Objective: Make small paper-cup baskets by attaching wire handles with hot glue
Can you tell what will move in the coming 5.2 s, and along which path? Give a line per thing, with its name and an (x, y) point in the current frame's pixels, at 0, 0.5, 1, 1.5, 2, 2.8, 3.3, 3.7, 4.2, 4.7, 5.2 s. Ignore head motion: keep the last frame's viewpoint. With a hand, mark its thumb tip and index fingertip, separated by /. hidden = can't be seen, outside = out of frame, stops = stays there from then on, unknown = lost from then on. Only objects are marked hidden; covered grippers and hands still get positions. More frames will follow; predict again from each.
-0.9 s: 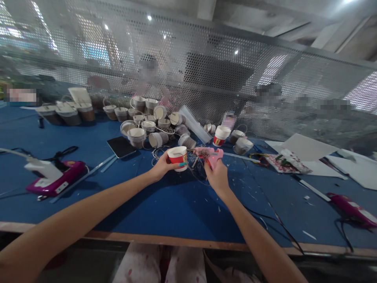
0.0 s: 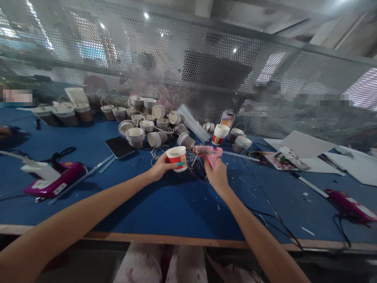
red and white paper cup: (177, 159) (177, 160) (178, 160) (179, 159) (181, 161) (182, 167) stops
pink hot glue gun: (210, 153) (210, 154) (227, 160) (232, 164) stops
thin white cord: (191, 164) (191, 164) (191, 164) (190, 164) (196, 159) (198, 159) stops
left hand: (180, 165)/(179, 151) (178, 168)/(181, 154) (181, 166)/(179, 154) (182, 164)/(179, 154) (183, 168)/(181, 154) (179, 170)/(187, 161) (180, 174)/(189, 162) stops
right hand: (206, 160)/(209, 161) (206, 159)/(210, 160) (222, 156)/(237, 157) (190, 167)/(189, 172) (202, 157)/(201, 165) (200, 159)/(199, 165) (200, 160)/(200, 169) (200, 159)/(201, 168) (204, 159)/(202, 166) (201, 159)/(202, 166) (201, 159)/(201, 166)

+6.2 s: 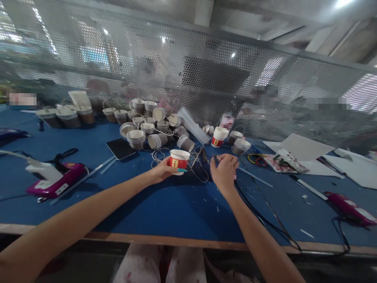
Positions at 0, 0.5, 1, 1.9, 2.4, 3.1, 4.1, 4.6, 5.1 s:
pink hot glue gun: (232, 164) (228, 163) (217, 149) (204, 154) (205, 153) (207, 153) (208, 152) (211, 153) (225, 161)
right hand: (214, 159)/(221, 158) (224, 165)/(235, 166) (213, 157)/(220, 158) (204, 162)/(209, 162) (206, 162)/(210, 161) (207, 162)/(212, 161) (209, 161)/(212, 160) (209, 160)/(215, 159) (219, 157)/(228, 156)

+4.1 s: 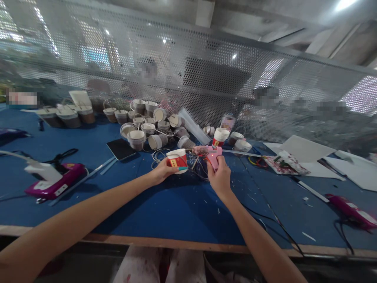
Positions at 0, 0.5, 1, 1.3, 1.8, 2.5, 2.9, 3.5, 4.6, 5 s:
red and white paper cup: (178, 161) (178, 162) (180, 162) (182, 162) (182, 162) (184, 164) (184, 165) (185, 167) (179, 161) (180, 162)
pink hot glue gun: (210, 153) (212, 154) (226, 163) (231, 167) stops
left hand: (181, 170)/(182, 159) (181, 173)/(182, 159) (181, 169)/(182, 159) (183, 169)/(182, 159) (182, 166)/(183, 158) (180, 168)/(185, 161) (180, 168)/(186, 163) (179, 169)/(188, 164) (182, 172)/(183, 160) (180, 168)/(183, 159)
right hand: (210, 162)/(212, 161) (210, 161)/(216, 160) (219, 158)/(229, 157) (186, 177)/(192, 168) (201, 165)/(200, 174) (202, 161)/(201, 170) (201, 161)/(201, 170) (201, 162)/(200, 170) (225, 160)/(240, 159) (225, 162)/(244, 168)

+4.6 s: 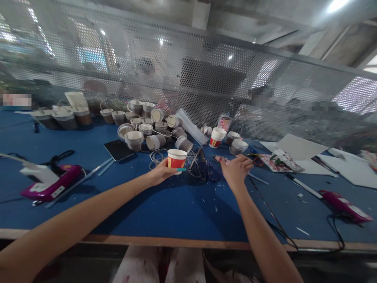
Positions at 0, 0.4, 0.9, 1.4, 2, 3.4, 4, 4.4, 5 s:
pink hot glue gun: (224, 161) (228, 163) (227, 165) (227, 165) (227, 165) (227, 164) (222, 150) (207, 155) (204, 155)
right hand: (222, 159)/(237, 157) (222, 161)/(241, 166) (211, 158)/(220, 157) (192, 169)/(190, 174) (199, 162)/(200, 169) (222, 167)/(239, 167) (216, 155)/(220, 157) (202, 162)/(210, 160) (200, 163)/(208, 163)

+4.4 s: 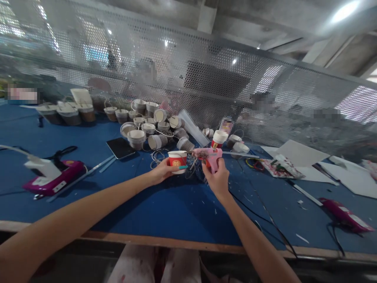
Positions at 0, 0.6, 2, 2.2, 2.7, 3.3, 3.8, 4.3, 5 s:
pink hot glue gun: (210, 156) (207, 157) (209, 155) (209, 155) (209, 155) (209, 156) (208, 156) (208, 156) (234, 168)
left hand: (182, 169)/(182, 159) (182, 169)/(184, 158) (181, 169)/(181, 160) (181, 169)/(181, 159) (180, 169)/(181, 160) (180, 172)/(182, 157) (179, 175)/(182, 160) (179, 177)/(182, 161) (181, 169)/(181, 160)
right hand: (204, 164)/(212, 163) (202, 165)/(209, 165) (207, 164)/(211, 163) (207, 164)/(211, 163) (208, 164)/(211, 162) (208, 164)/(211, 162) (207, 164)/(210, 163) (205, 163)/(211, 162) (218, 160)/(228, 158)

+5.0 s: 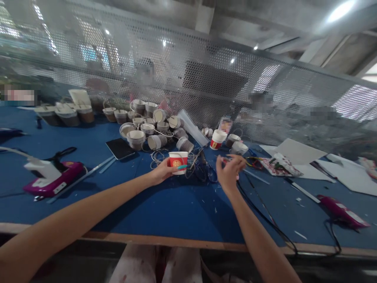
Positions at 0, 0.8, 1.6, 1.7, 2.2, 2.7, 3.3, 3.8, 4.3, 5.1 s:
left hand: (181, 168)/(181, 159) (182, 166)/(182, 160) (179, 168)/(185, 162) (178, 168)/(185, 162) (174, 163)/(185, 164) (173, 156)/(185, 166) (173, 155)/(185, 164) (174, 156)/(187, 170) (175, 156)/(184, 159) (173, 155)/(184, 160)
right hand: (218, 159)/(227, 157) (201, 162)/(199, 171) (200, 161)/(198, 170) (200, 161)/(198, 171) (200, 162)/(199, 171) (200, 163)/(199, 171) (198, 163)/(199, 172) (198, 164)/(198, 172) (212, 160)/(211, 162) (189, 179)/(182, 166)

